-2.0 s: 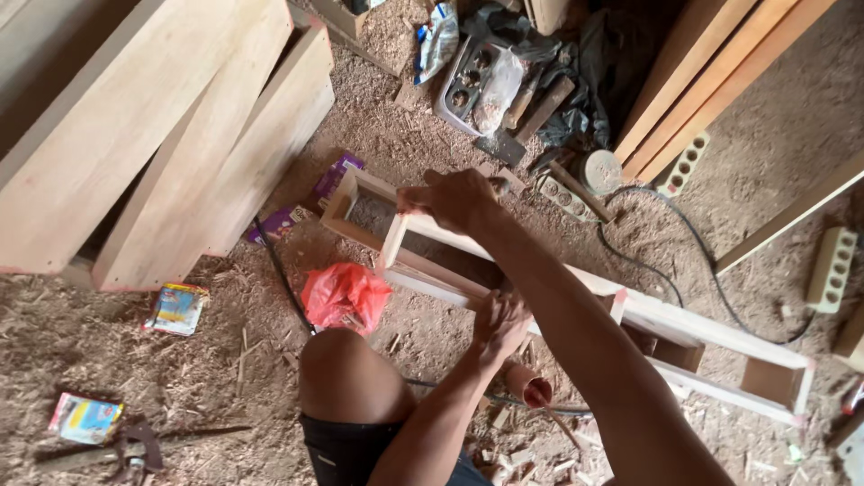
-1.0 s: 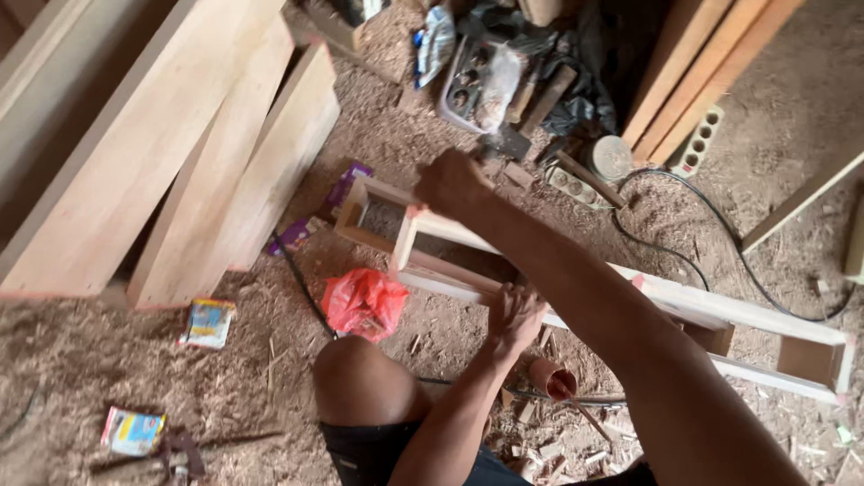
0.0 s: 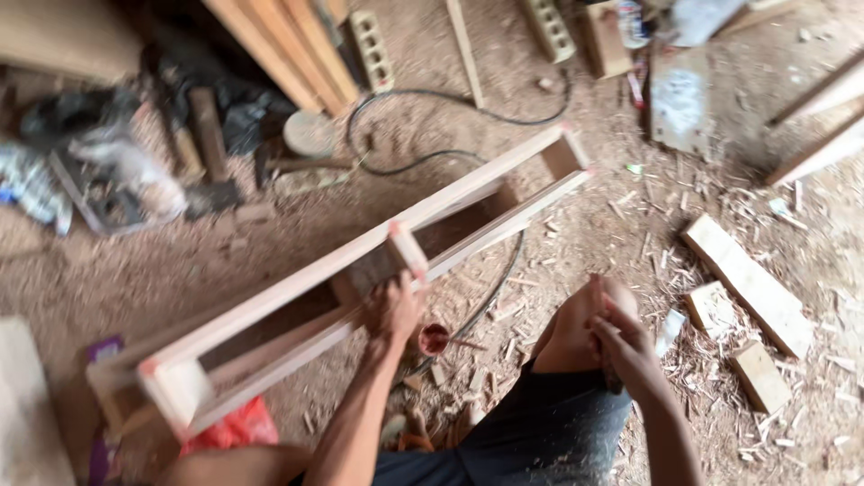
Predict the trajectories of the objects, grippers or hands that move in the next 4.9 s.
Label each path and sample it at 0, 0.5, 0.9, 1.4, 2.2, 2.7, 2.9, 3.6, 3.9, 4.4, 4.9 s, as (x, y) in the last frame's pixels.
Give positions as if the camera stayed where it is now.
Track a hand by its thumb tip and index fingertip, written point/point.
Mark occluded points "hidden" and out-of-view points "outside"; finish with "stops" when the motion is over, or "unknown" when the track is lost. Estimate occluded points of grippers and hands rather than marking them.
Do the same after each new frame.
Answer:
long wooden box frame with a middle divider: (394, 261) (410, 284) (388, 297) (356, 272) (334, 242) (349, 290) (327, 290) stops
putty knife: (602, 321) (686, 327) (682, 336) (676, 314) (710, 361) (679, 344) (550, 348) (441, 363) (439, 364) (439, 368) (403, 347)
left hand: (428, 276)/(414, 277) (437, 313)/(414, 318) (399, 309)/(366, 316) (347, 234)/(306, 250) (313, 246)/(306, 213) (331, 286)/(325, 258) (395, 312)/(406, 305) (416, 368)/(423, 320) (421, 364)/(431, 324) (424, 361)/(422, 322) (314, 356)/(307, 354)
right hand: (598, 318)/(591, 299) (690, 326)/(667, 328) (690, 334)/(668, 331) (682, 311)/(657, 313) (715, 358)/(691, 356) (675, 345)/(658, 341) (566, 373)/(552, 363) (448, 364)/(450, 386) (443, 363)/(440, 389) (445, 376)/(439, 393) (414, 369)/(404, 349)

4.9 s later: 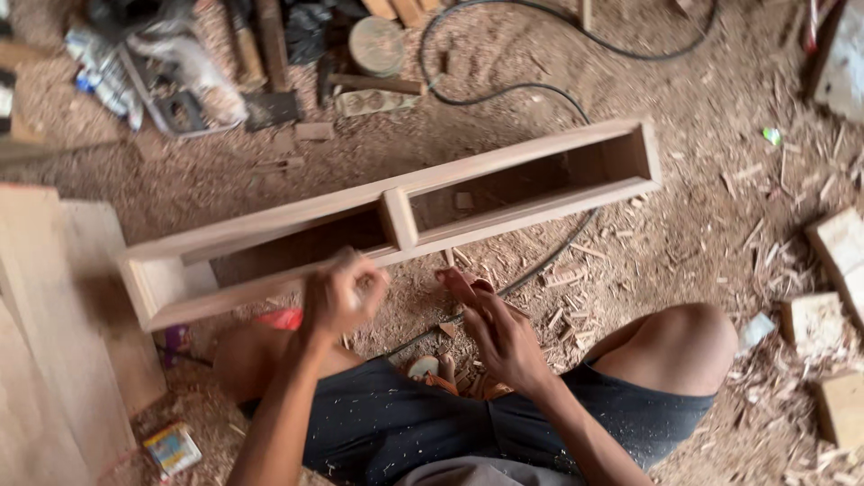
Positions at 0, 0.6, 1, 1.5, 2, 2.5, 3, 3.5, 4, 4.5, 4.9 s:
long wooden box frame with a middle divider: (398, 219) (369, 223) (361, 225) (361, 226) (359, 227) (355, 231) (346, 230) (338, 234) (325, 233) (331, 207) (341, 207)
putty knife: (468, 293) (370, 274) (340, 281) (336, 282) (331, 286) (329, 287) (301, 230) (287, 233) (297, 228) (604, 192) (622, 196)
left hand: (384, 281)/(378, 277) (309, 276)/(304, 249) (289, 278)/(291, 253) (288, 284)/(291, 258) (285, 283)/(291, 262) (285, 295)/(284, 274) (285, 287)/(279, 264) (272, 290)/(268, 269) (265, 287)/(255, 259) (297, 257)/(283, 236) (318, 258)/(302, 236)
right hand: (476, 317)/(470, 295) (392, 292)/(355, 262) (346, 304)/(331, 269) (325, 286)/(324, 269) (334, 297)/(312, 274) (332, 289)/(321, 269) (297, 236)/(290, 213) (272, 235)/(286, 221) (300, 241)/(277, 215) (606, 190)/(600, 172) (616, 198)/(616, 175)

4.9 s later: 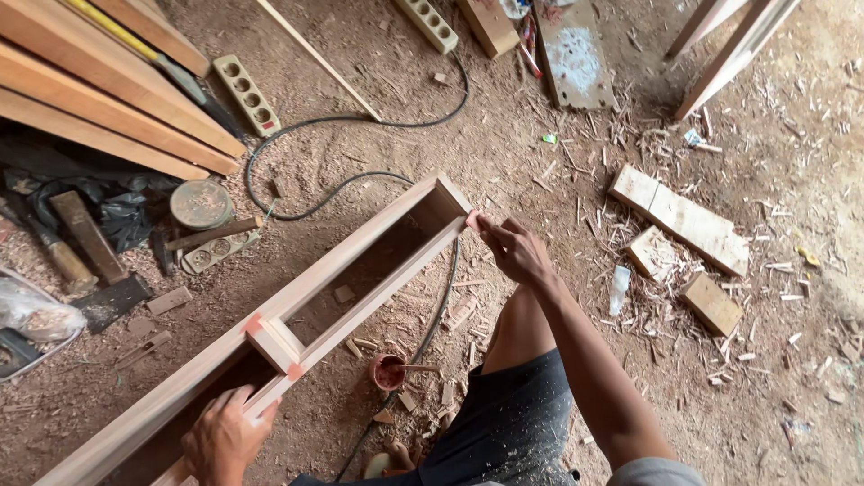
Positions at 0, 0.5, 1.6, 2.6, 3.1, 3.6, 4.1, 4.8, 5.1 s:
long wooden box frame with a middle divider: (274, 346) (279, 354) (286, 348) (278, 358) (286, 370) (303, 373) (303, 416) outside (238, 455)
putty knife: (491, 231) (504, 225) (475, 178) (458, 182) (510, 309) (539, 322) (560, 334) (536, 353) (518, 362)
left hand: (273, 404)/(248, 392) (277, 410)/(249, 398) (283, 407)/(258, 393) (276, 417)/(252, 398) (287, 428)/(261, 413) (314, 362)/(309, 371) (308, 399)/(297, 409) outside (223, 465)/(231, 462)
right hand: (488, 234)/(480, 218) (496, 221)/(479, 219) (465, 188)/(454, 178) (461, 188)/(444, 184) (517, 298)/(507, 289) (543, 302)/(529, 306) (561, 309)/(544, 326) (553, 332)/(531, 354) (535, 339)/(518, 350)

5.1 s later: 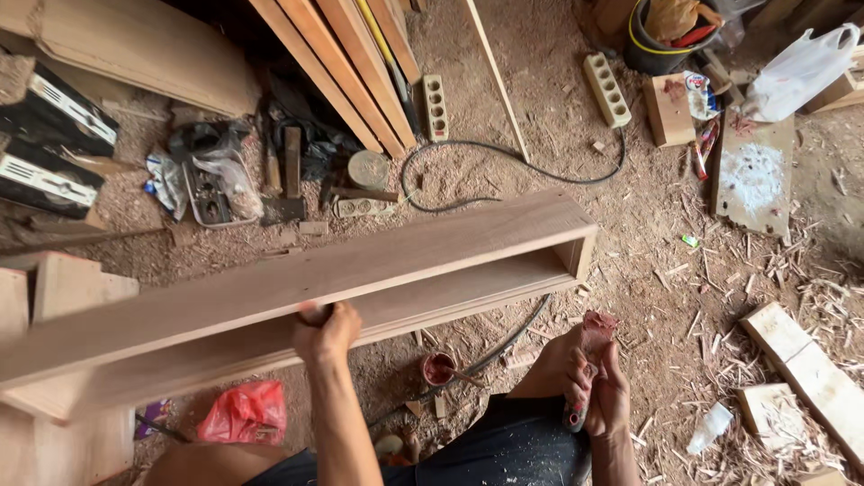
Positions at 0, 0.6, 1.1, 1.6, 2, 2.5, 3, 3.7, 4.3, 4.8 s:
long wooden box frame with a middle divider: (317, 300) (320, 307) (311, 290) (311, 292) (307, 295) (303, 297) (300, 297) (299, 296) (300, 294) (304, 291)
putty knife: (589, 359) (581, 360) (549, 290) (545, 273) (535, 272) (539, 280) (527, 270) (523, 275) (533, 269) (514, 215)
left hand: (305, 299)/(310, 302) (298, 300)/(319, 300) (422, 292)/(414, 273) (413, 294)/(412, 287) (407, 298)/(409, 288) (404, 302)/(404, 295) (401, 303)/(403, 291) (400, 299)/(404, 284) (400, 299)/(404, 282) (397, 291)/(405, 277)
right hand: (617, 346)/(594, 346) (610, 357)/(578, 347) (547, 282)/(546, 270) (539, 271)/(538, 263) (527, 272)/(522, 270) (526, 271)/(524, 272) (515, 268)/(511, 264) (520, 277)/(518, 265) (529, 261)/(522, 259) (507, 217)/(498, 208)

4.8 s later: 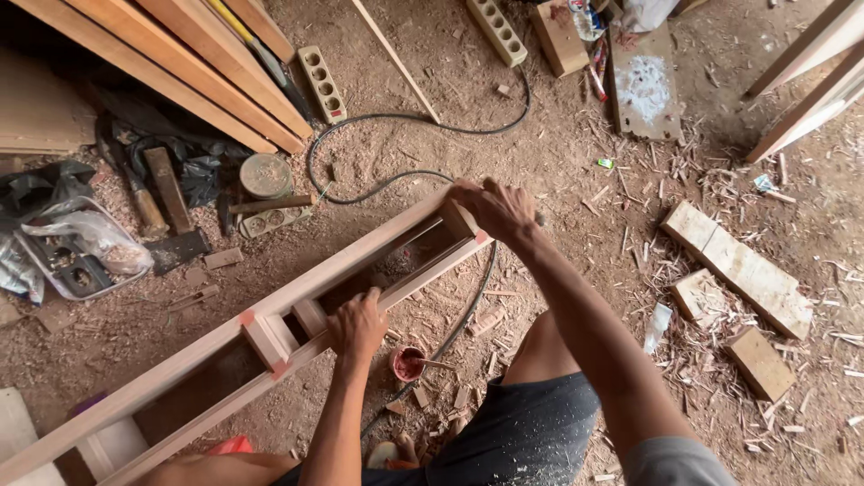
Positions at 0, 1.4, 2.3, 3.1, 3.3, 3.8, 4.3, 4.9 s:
long wooden box frame with a middle divider: (266, 342) (269, 350) (303, 346) (269, 344) (278, 325) (251, 333) (241, 341) (226, 350)
putty knife: (470, 197) (494, 199) (601, 295) (512, 249) (497, 235) (470, 236) (478, 230) (469, 240)
left hand: (368, 307)/(371, 289) (393, 315)/(380, 294) (359, 318)/(325, 321) (355, 282)/(327, 289) (412, 244)/(401, 252) (401, 232)/(395, 249) (396, 236)/(391, 252) (392, 237)/(387, 254)
right hand: (464, 201)/(451, 194) (483, 200)/(471, 189) (621, 277)/(596, 278) (526, 248)/(505, 251) (509, 238)/(489, 228) (478, 238)/(465, 232) (486, 233)/(475, 224) (477, 241)/(471, 238)

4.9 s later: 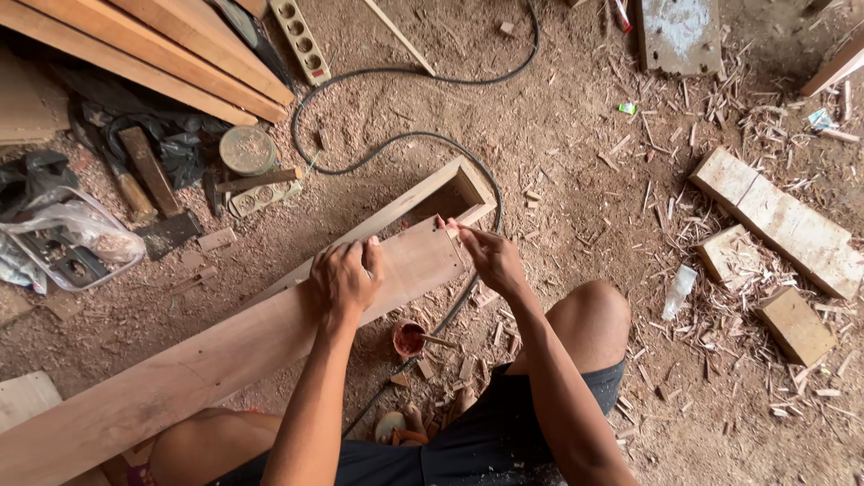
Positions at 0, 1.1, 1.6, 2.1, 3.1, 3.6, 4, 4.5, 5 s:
long wooden box frame with a middle divider: (203, 370) (184, 390) (168, 401) (180, 393) stops
putty knife: (458, 231) (438, 236) (452, 257) (450, 267) (446, 250) (450, 260) (448, 266) (451, 266) (452, 254)
left hand: (369, 239)/(367, 255) (350, 259)/(350, 264) (341, 265)/(340, 273) (346, 260)/(348, 273) (348, 264)/(349, 267) (343, 265)/(345, 273) (349, 259)/(350, 272) stops
right hand: (465, 234)/(461, 228) (426, 237)/(419, 230) (457, 259)/(452, 257) (453, 266)/(449, 261) (436, 243)/(426, 238) (448, 270)/(444, 259) (452, 270)/(444, 261) (452, 275)/(442, 264) (455, 257)/(453, 254)

